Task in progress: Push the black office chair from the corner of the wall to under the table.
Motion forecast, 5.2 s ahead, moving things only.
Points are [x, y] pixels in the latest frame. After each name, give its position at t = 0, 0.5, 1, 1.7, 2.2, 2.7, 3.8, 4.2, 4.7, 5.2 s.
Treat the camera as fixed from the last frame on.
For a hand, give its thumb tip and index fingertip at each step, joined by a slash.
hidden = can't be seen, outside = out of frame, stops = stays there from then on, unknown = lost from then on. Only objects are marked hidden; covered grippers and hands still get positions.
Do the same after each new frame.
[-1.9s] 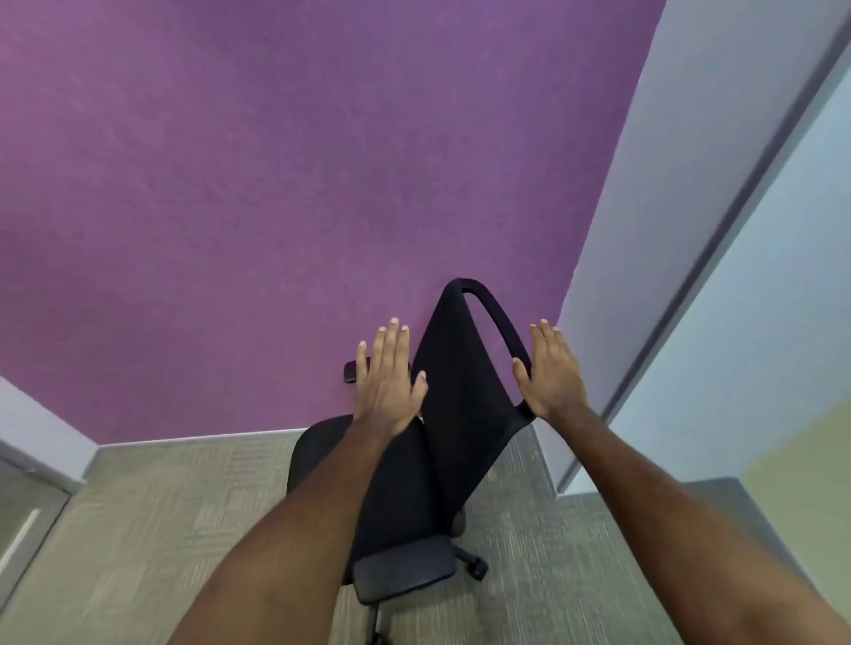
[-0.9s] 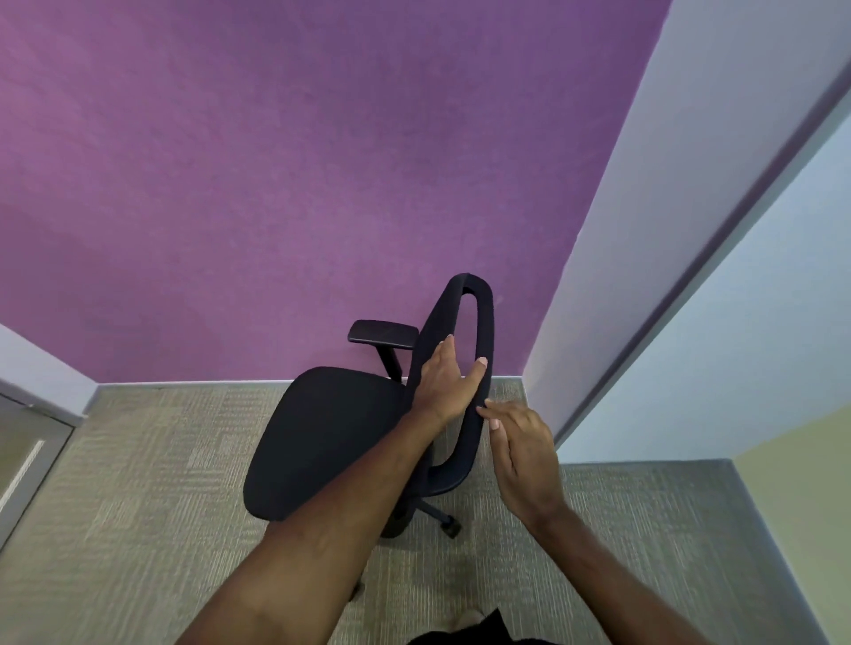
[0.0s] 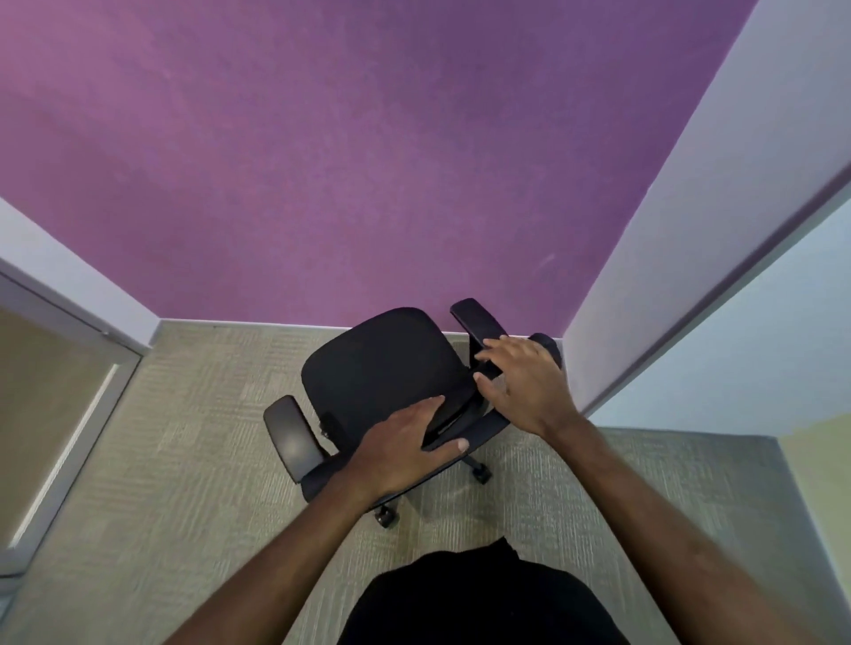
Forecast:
black office chair: [406, 396] [357, 430] [337, 450] [364, 551] outside outside outside outside outside outside
left hand: [459, 442]/[438, 395] [307, 511]/[309, 436] [284, 522]/[281, 455] [284, 644]/[302, 536] outside outside/[368, 619] [560, 633]/[624, 595] [713, 624]/[784, 621] outside outside
right hand: [476, 377]/[479, 359] [387, 460]/[423, 424] [349, 530]/[404, 456] outside/[431, 602] outside outside outside outside outside outside

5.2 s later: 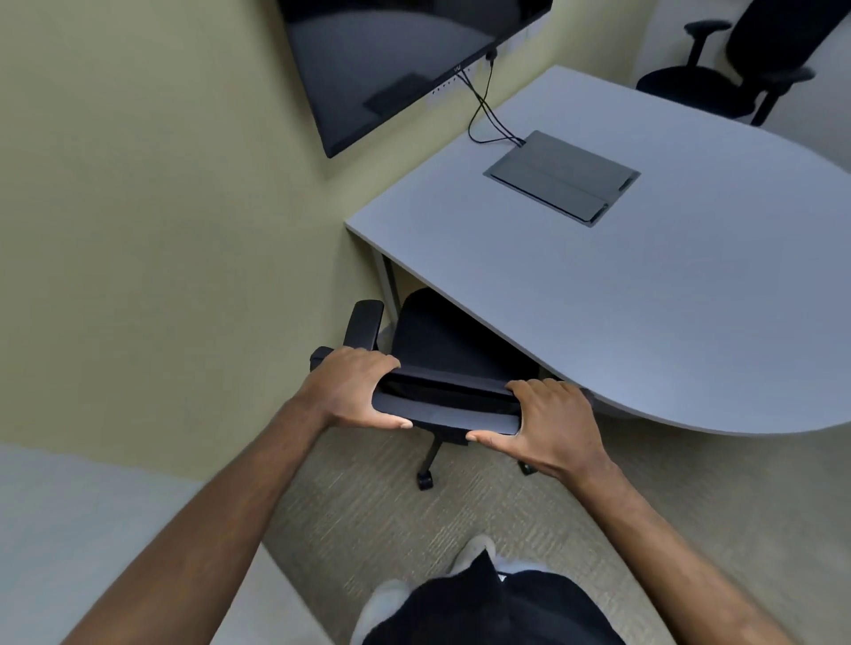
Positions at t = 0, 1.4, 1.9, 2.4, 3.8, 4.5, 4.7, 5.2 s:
black office chair: [449, 379] [384, 271] [388, 286] [387, 311] [374, 263] stops
left hand: [409, 419]/[394, 367] [350, 276]/[369, 246] [367, 295]/[381, 262] [363, 326]/[377, 287] [348, 254]/[362, 230] [358, 258]/[369, 232] stops
right hand: [470, 432]/[513, 395] [382, 297]/[436, 300] [402, 307]/[457, 301] [400, 344]/[459, 333] [372, 273]/[425, 289] [382, 272]/[434, 280] [384, 271]/[435, 280] [390, 275]/[437, 277]

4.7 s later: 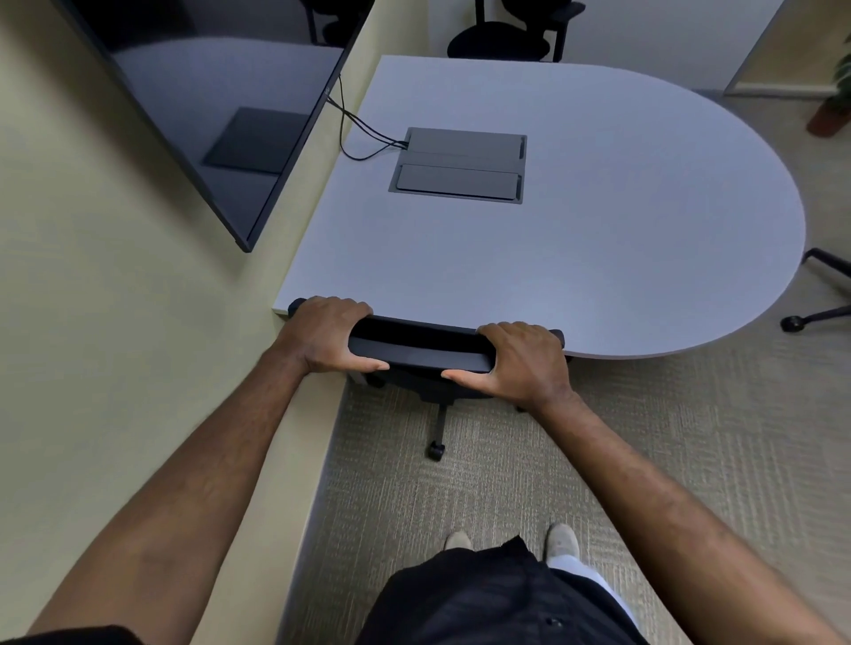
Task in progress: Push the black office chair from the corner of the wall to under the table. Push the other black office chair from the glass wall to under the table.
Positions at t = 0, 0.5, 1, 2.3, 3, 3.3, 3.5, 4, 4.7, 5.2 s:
black office chair: [425, 355] [429, 361] [453, 370] outside stops
black office chair: [824, 314] [824, 314] [824, 314] [824, 314] [824, 314] [824, 314] [824, 314] [824, 314] outside outside
left hand: [385, 362]/[365, 321] [390, 365]/[367, 324] [432, 376]/[407, 326] outside outside outside outside outside outside outside
right hand: [446, 366]/[487, 342] [453, 367]/[487, 338] [475, 377]/[504, 333] outside outside outside outside outside outside outside

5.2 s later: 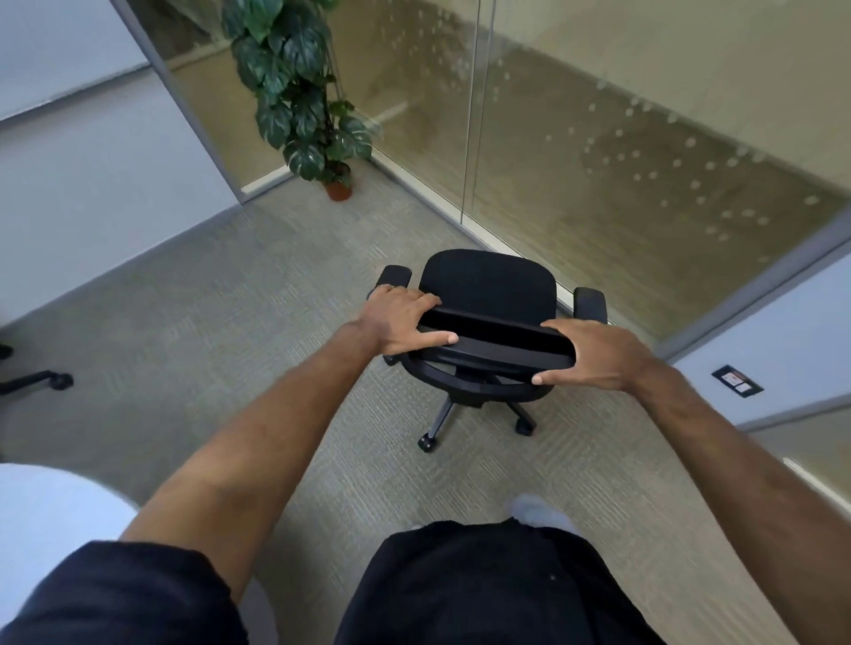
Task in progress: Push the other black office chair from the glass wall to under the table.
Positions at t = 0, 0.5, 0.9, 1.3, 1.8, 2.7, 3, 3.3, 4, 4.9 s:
black office chair: [484, 326] [487, 334] [481, 334] [469, 356] [443, 405] [402, 453] [388, 471] [379, 487] [342, 525] [341, 529]
left hand: [456, 334]/[434, 304] [518, 368]/[471, 328] [562, 379]/[491, 353] [591, 423]/[513, 410] [623, 471]/[541, 491] [584, 413]/[536, 481] [558, 418]/[517, 488] [535, 421]/[495, 495] [460, 435]/[433, 513] [454, 435]/[439, 512]
right hand: [527, 375]/[536, 325] [576, 371]/[568, 325] [610, 375]/[585, 323] [644, 404]/[596, 351] [660, 429]/[580, 382] [571, 364]/[504, 360] [537, 368]/[473, 371] [509, 372]/[443, 383] [435, 384]/[370, 410] [413, 382]/[359, 417]

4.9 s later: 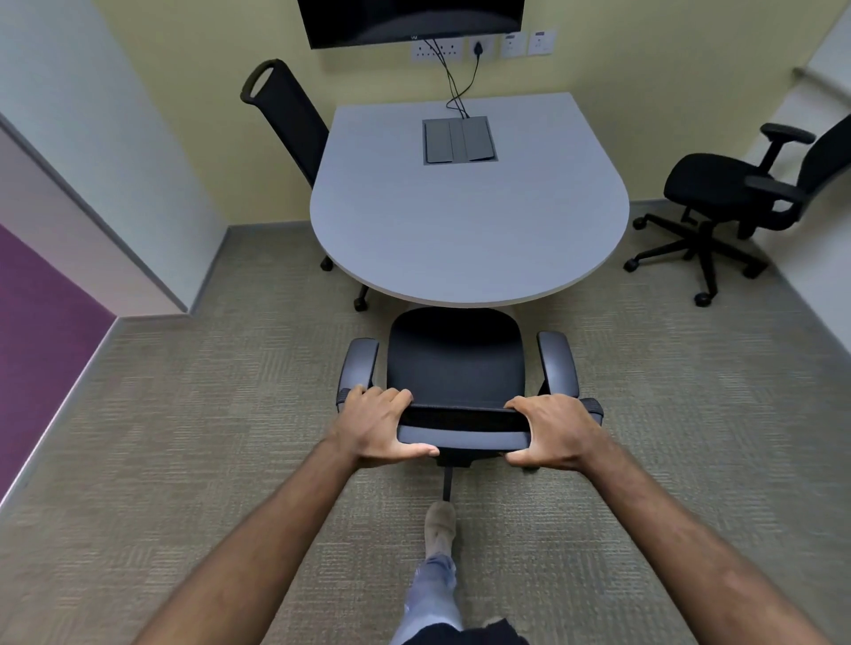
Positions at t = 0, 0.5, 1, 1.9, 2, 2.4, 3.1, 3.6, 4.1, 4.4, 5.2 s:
black office chair: [457, 399] [455, 404] [452, 394] [451, 347] [450, 347] [450, 353] [457, 340] [466, 332] [475, 315] [476, 311] [492, 311]
left hand: [435, 447]/[401, 409] [428, 450]/[394, 410] [427, 434]/[392, 398] [429, 369]/[397, 346] [427, 369]/[396, 346] [426, 384]/[395, 357] [438, 353]/[405, 332] [453, 331]/[419, 315] [463, 305]/[429, 291] [468, 299]/[432, 289] [485, 297]/[444, 289]
right hand: [502, 453]/[504, 403] [493, 455]/[501, 408] [488, 440]/[499, 397] [481, 377]/[491, 341] [480, 376]/[490, 341] [478, 389]/[490, 354] [488, 362]/[497, 327] [500, 341]/[505, 312] [506, 315]/[512, 295] [511, 310]/[514, 289] [528, 303]/[531, 283]

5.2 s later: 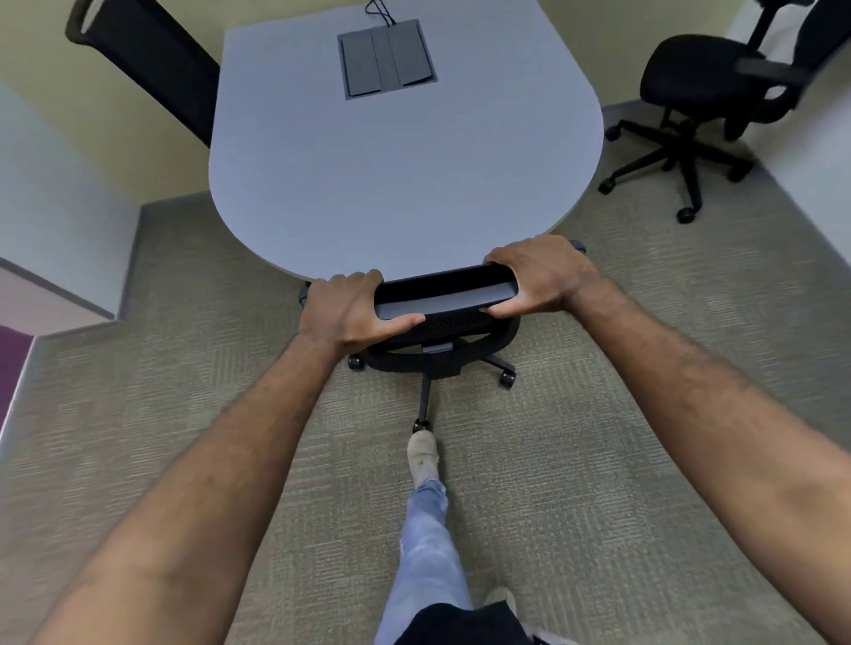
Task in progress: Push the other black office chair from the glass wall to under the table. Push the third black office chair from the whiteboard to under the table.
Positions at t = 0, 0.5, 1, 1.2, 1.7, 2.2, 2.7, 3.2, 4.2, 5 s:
black office chair: [439, 317] [442, 317] [449, 328] [473, 322] [526, 305] [526, 305] hidden hidden hidden hidden
black office chair: [718, 82] [718, 82] [718, 82] [718, 82] [718, 82] [718, 82] [718, 82] [718, 82] [718, 82] outside
left hand: [422, 312]/[370, 297] [421, 317]/[372, 297] [426, 329]/[394, 296] [477, 318]/[457, 282] [690, 267]/[672, 229] [810, 220]/[782, 191] outside outside outside outside
right hand: [483, 307]/[486, 270] [483, 311]/[488, 271] [492, 328]/[502, 280] [535, 321]/[547, 267] [717, 328]/[742, 291] outside outside outside outside outside

